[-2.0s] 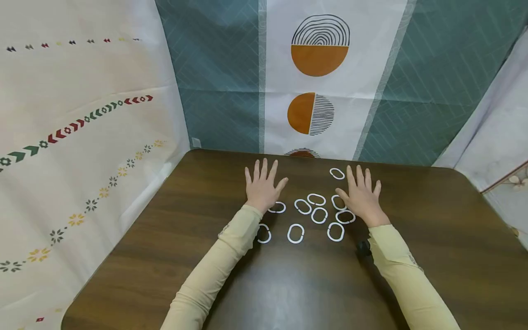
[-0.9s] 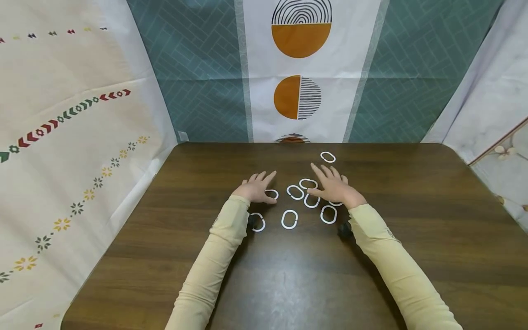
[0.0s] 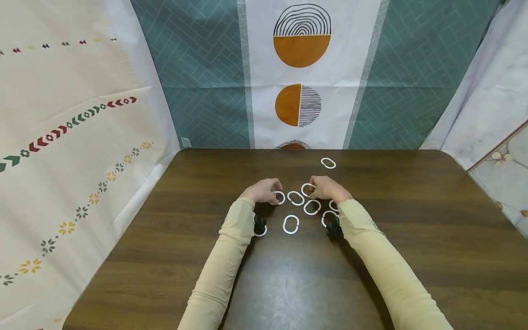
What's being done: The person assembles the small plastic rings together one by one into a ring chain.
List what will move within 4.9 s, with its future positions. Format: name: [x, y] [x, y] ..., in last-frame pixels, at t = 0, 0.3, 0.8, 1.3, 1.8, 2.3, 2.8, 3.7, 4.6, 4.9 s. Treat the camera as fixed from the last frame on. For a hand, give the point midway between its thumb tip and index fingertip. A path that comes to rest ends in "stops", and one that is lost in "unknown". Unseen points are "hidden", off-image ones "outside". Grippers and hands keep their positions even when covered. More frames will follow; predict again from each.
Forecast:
white plastic ring: [277, 197] [284, 179] [287, 159] [290, 156] [292, 156] [295, 156] [295, 156] [302, 162] [304, 176] [314, 174]
white plastic ring: [309, 190] [307, 177] [309, 161] [305, 160] [309, 160] stops
left hand: [278, 197] [287, 175] [287, 150] [285, 148] [285, 148] [287, 150] [288, 151] [295, 154] [300, 170] [305, 172]
right hand: [309, 193] [309, 179] [310, 169] [307, 168] [310, 167] [311, 167] [310, 169] [312, 169] [316, 159] [314, 159]

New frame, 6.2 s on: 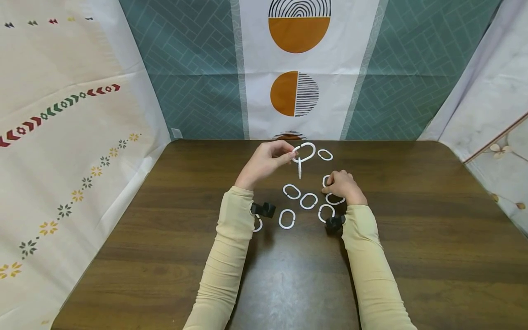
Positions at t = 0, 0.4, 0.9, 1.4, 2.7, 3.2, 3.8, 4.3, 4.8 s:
white plastic ring: [329, 182] [328, 183] [329, 184] [327, 177] [324, 148] [319, 145] [316, 147] [312, 148] [316, 150]
right hand: [324, 189] [325, 191] [323, 189] [329, 180] [328, 147] [323, 146] [318, 148] stops

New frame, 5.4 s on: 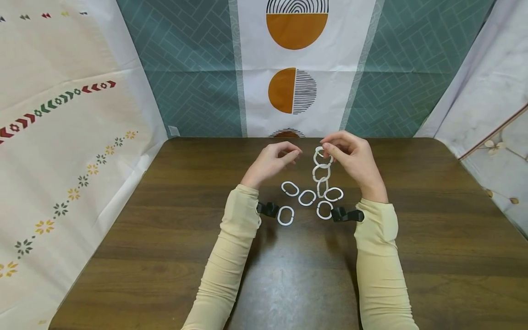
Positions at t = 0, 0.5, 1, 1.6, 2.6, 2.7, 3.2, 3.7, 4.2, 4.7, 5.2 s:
white plastic ring: [323, 187] [309, 192] [299, 189] [286, 180] [290, 183] [293, 184] [290, 184] [289, 184] [292, 184] [295, 185] [303, 186]
white plastic ring: [321, 172] [311, 179] [303, 177] [291, 168] [296, 170] [295, 171] [293, 169] [292, 170] [295, 171] [297, 172] [300, 175]
white plastic ring: [323, 158] [316, 164] [308, 162] [292, 151] [297, 154] [297, 154] [296, 155] [296, 156] [298, 157] [302, 160] [299, 164]
white plastic ring: [323, 152] [323, 152] [323, 152] [322, 154] [323, 162] [320, 159] [318, 160] [312, 163] [313, 164] [311, 161] [309, 150]
left hand: [299, 154] [306, 163] [299, 161] [283, 153] [288, 155] [288, 155] [288, 155] [288, 156] [290, 157] [293, 159] [295, 156]
right hand: [322, 144] [313, 149] [319, 150] [323, 161] [326, 155] [324, 152] [318, 150] [313, 153] [314, 154] [313, 151] [314, 141]

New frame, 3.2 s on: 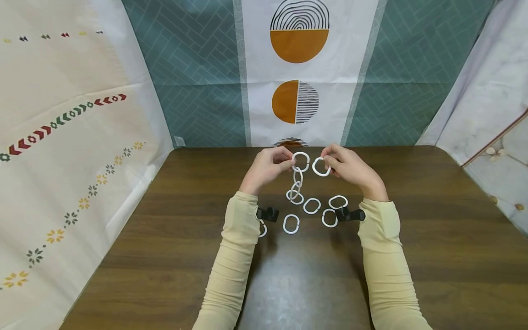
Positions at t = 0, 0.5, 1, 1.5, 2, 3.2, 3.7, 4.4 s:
white plastic ring: [295, 191] [294, 191] [297, 191] [300, 191] [307, 192] [304, 197] stops
white plastic ring: [298, 176] [297, 177] [300, 178] [302, 179] [305, 182] [301, 185] [302, 189] [302, 189]
white plastic ring: [300, 162] [300, 163] [303, 164] [306, 167] [304, 171] [300, 173] stops
white plastic ring: [322, 167] [316, 170] [317, 171] [315, 168] [313, 157] [305, 161] stops
white plastic ring: [312, 205] [312, 205] [312, 205] [312, 205] [312, 205] [313, 204] [312, 200] [322, 159]
right hand: [321, 158] [317, 161] [318, 161] [317, 158] [318, 148] [311, 198] [312, 193] [324, 158]

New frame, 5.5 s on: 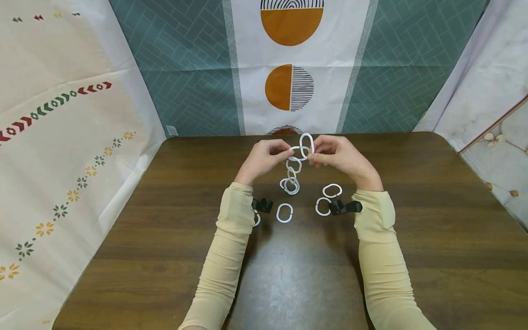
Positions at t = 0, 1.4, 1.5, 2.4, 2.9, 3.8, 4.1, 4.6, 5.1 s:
white plastic ring: [291, 186] [301, 194] [300, 194] [307, 200] [291, 197] stops
white plastic ring: [292, 176] [302, 181] [300, 181] [311, 193] [300, 187] stops
white plastic ring: [294, 165] [302, 171] [300, 171] [308, 184] [301, 176] stops
white plastic ring: [299, 153] [297, 157] [297, 157] [309, 173] [302, 164] stops
white plastic ring: [307, 146] [308, 148] [307, 149] [312, 162] [302, 148] [301, 147] [302, 148] [304, 149] [306, 151]
white plastic ring: [332, 191] [332, 191] [332, 191] [332, 191] [332, 191] [332, 184] [326, 176] [323, 152] [323, 148]
left hand: [291, 153] [290, 155] [290, 155] [305, 160] [297, 151] [295, 149] [296, 150] stops
right hand: [309, 156] [308, 157] [310, 155] [306, 151] [321, 168] [331, 178] [328, 174] [324, 150] [326, 143]

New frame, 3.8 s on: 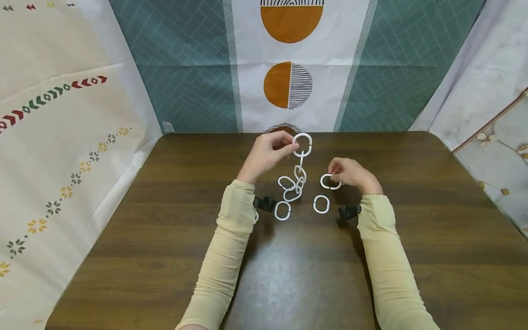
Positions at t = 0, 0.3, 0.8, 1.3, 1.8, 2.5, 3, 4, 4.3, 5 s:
white plastic ring: [292, 193] [293, 194] [294, 194] [294, 194] [293, 193] [296, 195] [300, 201] stops
white plastic ring: [299, 185] [300, 185] [301, 184] [302, 184] [300, 184] [311, 198] [309, 195] [301, 188] [301, 188] [305, 191]
white plastic ring: [299, 174] [300, 175] [302, 175] [303, 176] [301, 173] [325, 198] [316, 191] [303, 177] [302, 176] [309, 183]
white plastic ring: [301, 160] [302, 161] [302, 162] [303, 163] [304, 160] [325, 190] [316, 181] [305, 167] [304, 167] [307, 172]
white plastic ring: [302, 145] [303, 146] [304, 147] [305, 149] [305, 148] [325, 175] [317, 170] [306, 155] [305, 156] [308, 160]
white plastic ring: [331, 182] [325, 174] [323, 150] [323, 146] [322, 147] [329, 160] [321, 154] [309, 138] [308, 137] [312, 143]
white plastic ring: [321, 204] [321, 204] [321, 204] [321, 204] [321, 204] [321, 204] [321, 204] [328, 203] [327, 182] [331, 156]
left hand: [295, 147] [295, 147] [297, 148] [299, 149] [299, 148] [307, 165] [309, 157] [300, 146] [298, 145] [302, 149]
right hand: [330, 176] [327, 172] [324, 148] [326, 141] [325, 142] [321, 147] [317, 135] [324, 196] [327, 176] [334, 150]

